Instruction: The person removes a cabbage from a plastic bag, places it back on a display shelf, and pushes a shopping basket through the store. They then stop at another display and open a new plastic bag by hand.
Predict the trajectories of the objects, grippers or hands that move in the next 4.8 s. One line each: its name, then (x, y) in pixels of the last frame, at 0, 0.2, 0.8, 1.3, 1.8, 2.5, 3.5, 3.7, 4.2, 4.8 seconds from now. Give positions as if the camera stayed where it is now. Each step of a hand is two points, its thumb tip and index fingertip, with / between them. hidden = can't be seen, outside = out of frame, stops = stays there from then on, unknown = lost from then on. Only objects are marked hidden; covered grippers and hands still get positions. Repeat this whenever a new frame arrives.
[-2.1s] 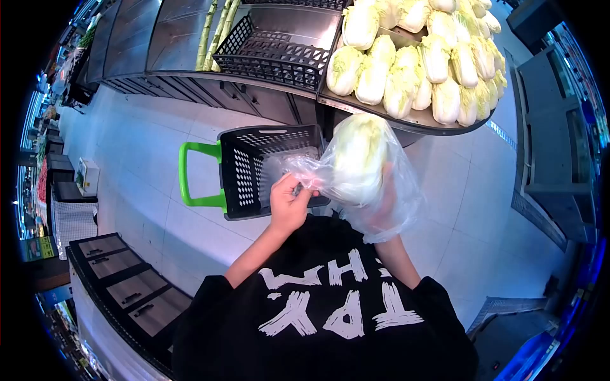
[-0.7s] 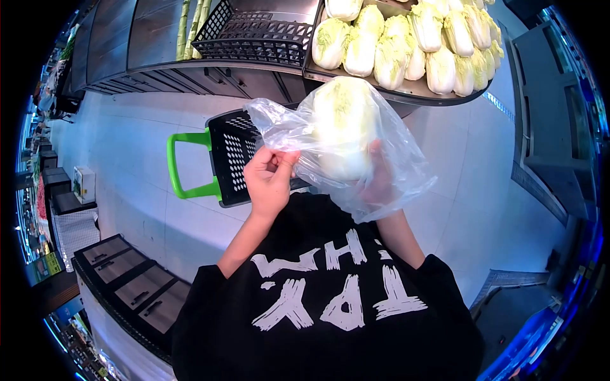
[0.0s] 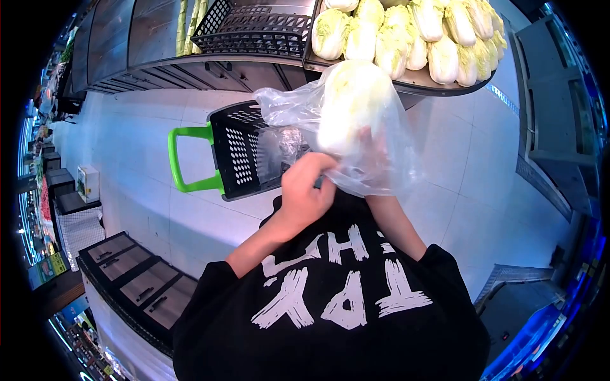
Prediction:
napa cabbage: (353, 110) (362, 114) (335, 135) (323, 174) (341, 178) (406, 105) outside outside outside (375, 1)
clear plastic bag: (343, 129) (341, 133) (325, 140) (289, 145) (224, 148) (242, 158) (253, 153) (252, 152) (249, 154) (247, 153)
left hand: (333, 169)/(333, 166) (285, 148)/(278, 142) (279, 123)/(293, 117) (232, 109)/(240, 99) (167, 137)/(170, 132) (202, 155)/(208, 154) (211, 178)/(213, 175) (210, 174)/(213, 170) (211, 174)/(213, 171) (213, 168)/(219, 166)
right hand: (356, 125)/(368, 106) (363, 131)/(369, 114) (365, 152)/(349, 137) (357, 186)/(330, 144) (373, 198)/(340, 156) (425, 122)/(406, 96) (362, 2)/outside outside (358, 9)/outside (366, 12)/outside

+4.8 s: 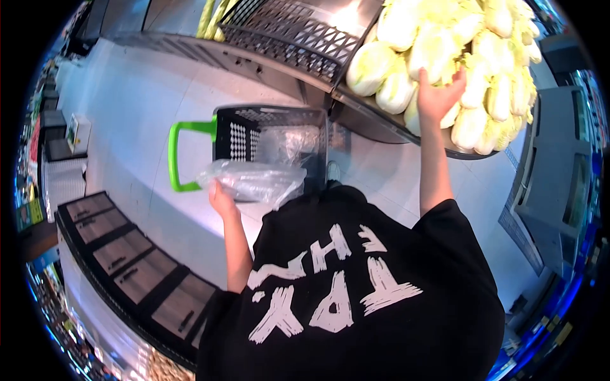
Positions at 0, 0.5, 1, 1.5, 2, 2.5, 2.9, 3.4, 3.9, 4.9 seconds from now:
clear plastic bag: (254, 181) (250, 170) (269, 150) (269, 150) (259, 164) (255, 166) (249, 156) (242, 143) (242, 139) (244, 135)
black shopping basket with green handle: (270, 150) (270, 150) (270, 150) (270, 150) (263, 151) (258, 153) (243, 150) (247, 149) (246, 145) (247, 150)
left hand: (214, 179)/(220, 176) (225, 170)/(229, 167) (250, 173)/(238, 173) (180, 181)/(162, 182) (179, 168)/(181, 181) (175, 177)/(179, 189) (177, 219)/(186, 226) (225, 242)/(230, 243) (228, 237)/(223, 236) (251, 259)/(249, 253)
right hand: (421, 70)/(461, 68) (374, 140)/(397, 126) (348, 149)/(364, 133) (339, 152)/(352, 137) (339, 157)/(350, 143) (332, 155)/(344, 141) (325, 158)/(337, 143) (307, 154)/(317, 137) (319, 155)/(326, 139) (325, 155)/(330, 145)

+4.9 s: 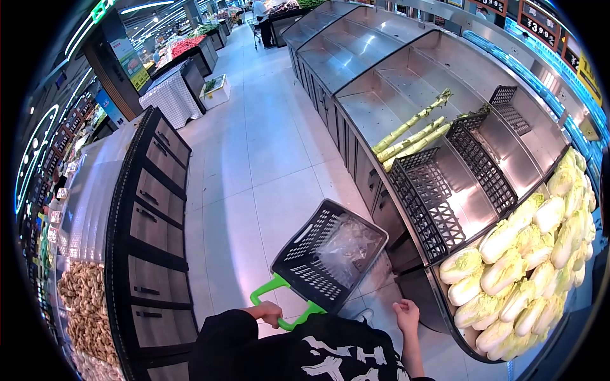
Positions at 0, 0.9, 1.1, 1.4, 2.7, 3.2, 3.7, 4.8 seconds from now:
clear plastic bag: (347, 248) (322, 234) (316, 233) (310, 231) (319, 213) (325, 204) (316, 194) (283, 153)
black shopping basket with green handle: (330, 255) (311, 235) (306, 234) (301, 234) (310, 217) (312, 209) (306, 199) (286, 154)
left hand: (273, 326)/(274, 321) (308, 309)/(302, 307) (306, 303)/(300, 302) (306, 299)/(300, 299) (308, 279)/(300, 278) (310, 263)/(301, 264) (303, 240)/(295, 243) (280, 165)/(274, 168)
right hand: (395, 305)/(402, 301) (388, 304)/(395, 300) (385, 302)/(391, 298) (372, 295)/(379, 290) (310, 255)/(323, 261) (317, 236)/(327, 243) (308, 214)/(317, 221) (288, 147)/(295, 153)

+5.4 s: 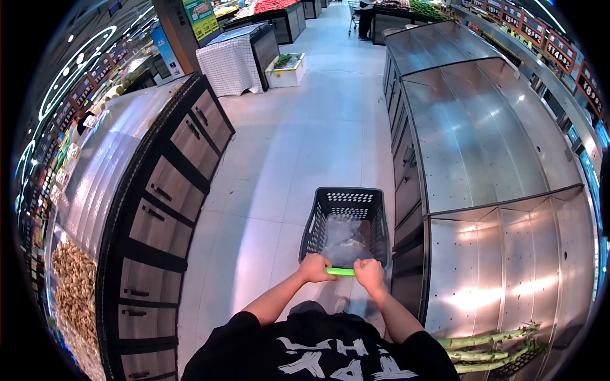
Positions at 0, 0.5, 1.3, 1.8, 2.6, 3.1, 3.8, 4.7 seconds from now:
clear plastic bag: (344, 240) (351, 193) (352, 137) (361, 108) (350, 77) (355, 64) (357, 50) (348, 39)
black shopping basket with green handle: (346, 229) (353, 182) (357, 129) (362, 103) (353, 73) (355, 60) (357, 47) (351, 37)
left hand: (336, 279)/(325, 272) (347, 226)/(337, 220) (360, 160)/(352, 159) (362, 126)/(355, 126) (356, 87)/(350, 88) (354, 71)/(350, 71) (355, 55)/(350, 55) (352, 42)/(348, 42)
right hand: (357, 260)/(361, 269) (367, 212)/(369, 220) (377, 150)/(380, 158) (376, 116)/(380, 124) (368, 82)/(371, 87) (365, 67)/(368, 72) (362, 53)/(365, 58) (359, 41)/(360, 45)

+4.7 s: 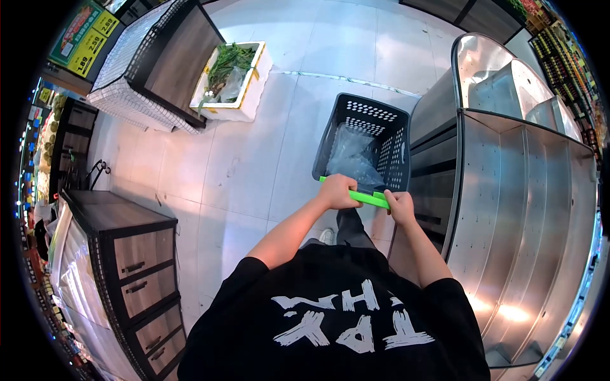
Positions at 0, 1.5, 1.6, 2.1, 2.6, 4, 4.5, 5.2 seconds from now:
clear plastic bag: (354, 157) (390, 14) (393, 10) outside outside (477, 11) (488, 21) (510, 41)
black shopping basket with green handle: (365, 146) (396, 11) (398, 8) outside outside (479, 12) (491, 23) (513, 43)
left hand: (360, 205)/(348, 195) (390, 29)/(383, 25) (390, 23)/(384, 19) (403, 1)/outside outside (466, 6)/(465, 4) (481, 17)/(480, 16) (502, 35)/(501, 34)
right hand: (385, 191)/(386, 207) (407, 28)/(411, 37) (408, 24)/(411, 33) (416, 3)/(419, 13) outside/(431, 4) (475, 12)/(474, 15) (489, 25)/(487, 27) (505, 34)/(505, 41)

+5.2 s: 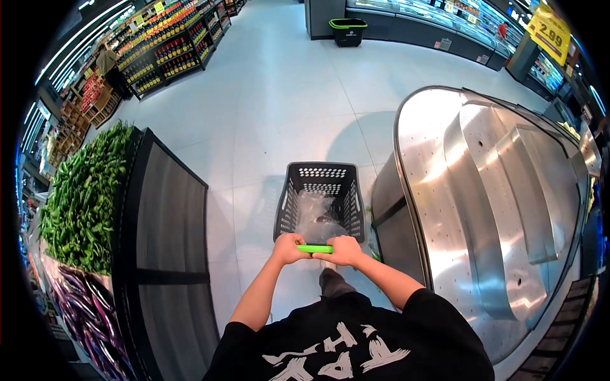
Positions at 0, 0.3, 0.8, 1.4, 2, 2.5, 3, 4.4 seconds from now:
clear plastic bag: (317, 217) (323, 170) (330, 116) (341, 81) (373, 64) (391, 57) (403, 55) (443, 56)
black shopping basket with green handle: (320, 203) (324, 158) (332, 108) (347, 76) (377, 61) (394, 56) (407, 55) (447, 57)
left hand: (311, 258)/(300, 249) (312, 208)/(301, 201) (317, 142)/(308, 138) (330, 96)/(326, 93) (358, 73)/(355, 70) (375, 63)/(372, 61) (390, 59)/(387, 58) (438, 57)/(436, 56)
right hand: (316, 258)/(333, 252) (318, 206)/(331, 208) (321, 139)/(333, 144) (333, 94)/(344, 102) (362, 70)/(369, 78) (378, 62)/(384, 70) (391, 60)/(397, 68) (441, 61)/(442, 64)

